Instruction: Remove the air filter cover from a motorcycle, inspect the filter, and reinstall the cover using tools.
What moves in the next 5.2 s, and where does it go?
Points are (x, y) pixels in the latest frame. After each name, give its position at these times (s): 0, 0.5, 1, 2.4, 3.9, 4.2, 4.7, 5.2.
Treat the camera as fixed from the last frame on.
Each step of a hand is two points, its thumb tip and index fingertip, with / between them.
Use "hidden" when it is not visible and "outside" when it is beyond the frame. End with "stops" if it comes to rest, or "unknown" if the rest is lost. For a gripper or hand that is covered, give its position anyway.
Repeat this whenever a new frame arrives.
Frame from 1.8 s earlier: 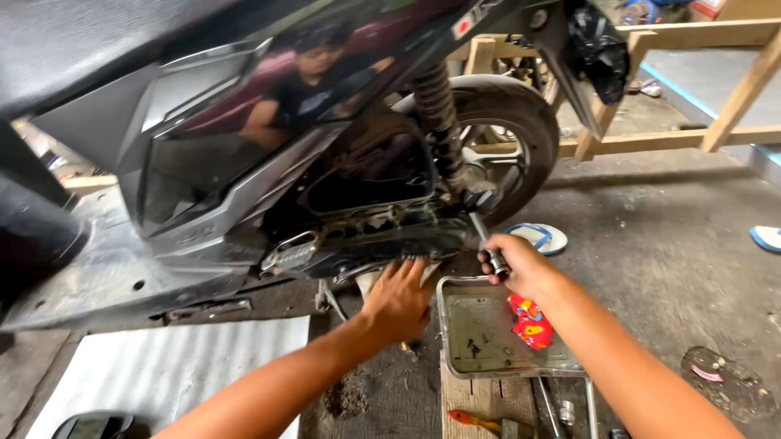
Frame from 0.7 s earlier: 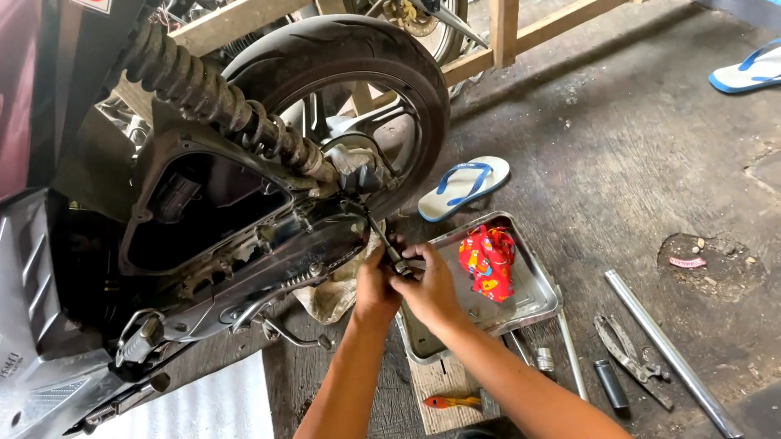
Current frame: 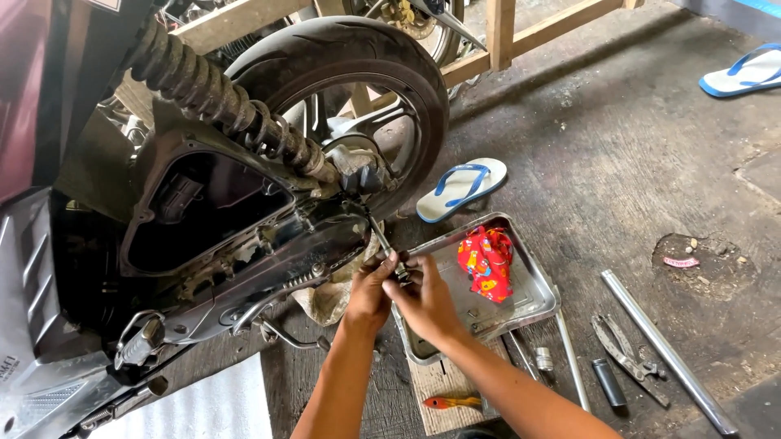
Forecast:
right hand: (381, 284)/(400, 265) (399, 270)/(411, 270) (396, 274)/(407, 277) (409, 266)/(404, 287) (403, 266)/(407, 278) (418, 257)/(398, 289) (422, 261)/(410, 288) (423, 251)/(405, 277)

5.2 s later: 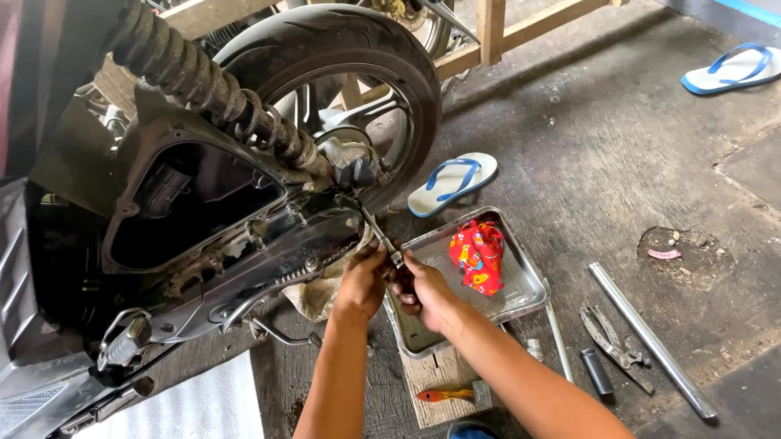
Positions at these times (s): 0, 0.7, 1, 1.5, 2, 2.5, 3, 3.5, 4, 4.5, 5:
metal socket wrench with extension: (392, 252) (385, 254) (388, 256) (381, 270) (378, 272) (378, 272) (375, 277) (379, 282) (374, 278) (374, 283) (369, 278)
left hand: (385, 245)/(383, 240) (383, 248)/(397, 241) (387, 247)/(388, 248) (383, 269)/(385, 273) (376, 263)/(369, 268) (373, 265)/(370, 262) (367, 264)/(360, 262) (364, 257)/(350, 249) (359, 257)/(351, 249) (352, 252)/(352, 253) (352, 252)/(350, 253)
right hand: (411, 247)/(393, 273) (394, 252)/(388, 272) (400, 258)/(395, 274) (386, 286)/(396, 288) (372, 283)/(387, 282) (381, 281)/(386, 286) (373, 280)/(370, 297) (380, 285)/(385, 297) (371, 292)/(385, 291) (365, 295)/(377, 293) (369, 287)/(376, 294)

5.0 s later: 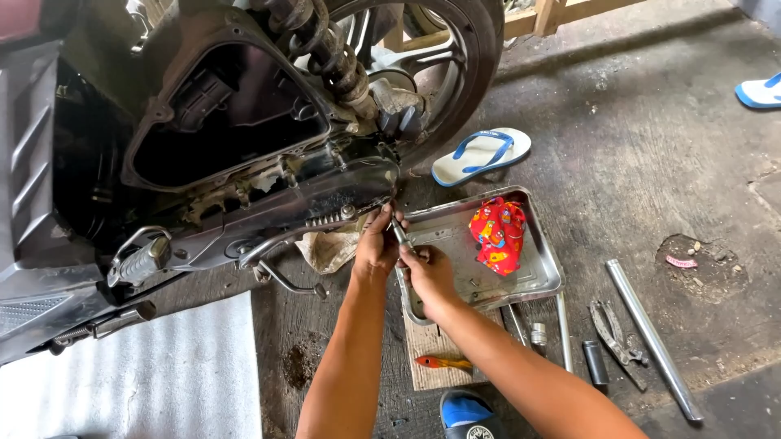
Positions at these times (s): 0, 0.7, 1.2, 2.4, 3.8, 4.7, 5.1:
right hand: (403, 247)/(408, 256) (430, 236)/(412, 258) (419, 241)/(405, 261) (422, 240)/(399, 256) (422, 237)/(401, 259) (424, 236)/(404, 255) (416, 235)/(397, 255)

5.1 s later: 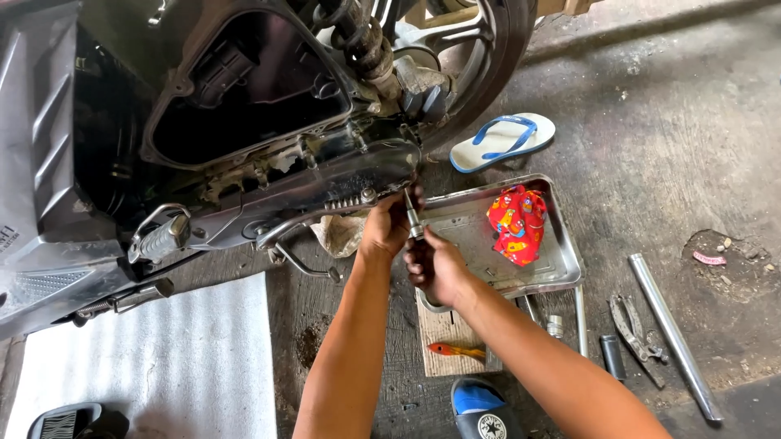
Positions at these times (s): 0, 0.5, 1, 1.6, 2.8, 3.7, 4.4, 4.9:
metal socket wrench with extension: (416, 229) (421, 226) (418, 226) (420, 225) (402, 228) (404, 235) (397, 229) (401, 227)
left hand: (402, 191)/(405, 188) (403, 190)/(406, 186) (405, 193)/(416, 188) (414, 198)/(415, 197) (389, 216)/(389, 207) (399, 229)/(398, 218) (405, 224)/(394, 222) (400, 218)/(396, 214)
right hand: (427, 223)/(408, 243) (436, 221)/(416, 243) (421, 226)/(415, 244) (413, 232)/(420, 251) (407, 239)/(406, 263) (421, 233)/(407, 248) (402, 237)/(403, 247) (418, 227)/(397, 245)

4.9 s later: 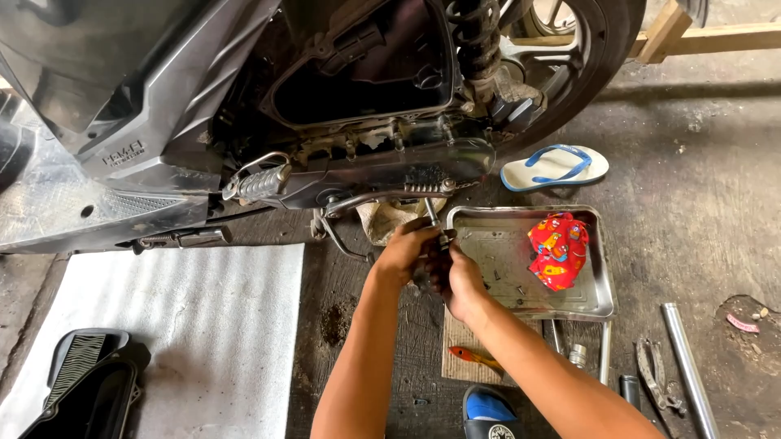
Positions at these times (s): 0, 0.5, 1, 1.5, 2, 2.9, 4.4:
right hand: (457, 240)/(433, 253) (457, 237)/(436, 253) (453, 232)/(423, 257) (435, 242)/(431, 256) (450, 233)/(431, 250) stops

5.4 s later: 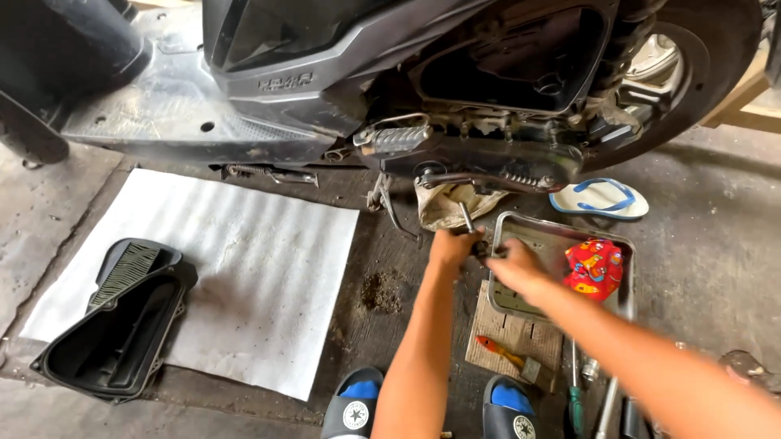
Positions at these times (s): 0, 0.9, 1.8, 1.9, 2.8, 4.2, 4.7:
left hand: (483, 235)/(475, 243) (474, 227)/(468, 235) (473, 228)/(466, 227) (465, 227)/(456, 225) (474, 236)/(459, 232) (469, 230)/(461, 226) (468, 226)/(459, 222)
right hand: (486, 268)/(494, 258) (458, 251)/(468, 256) (478, 247)/(460, 251) (484, 248)/(458, 251) (467, 244)/(457, 256) stops

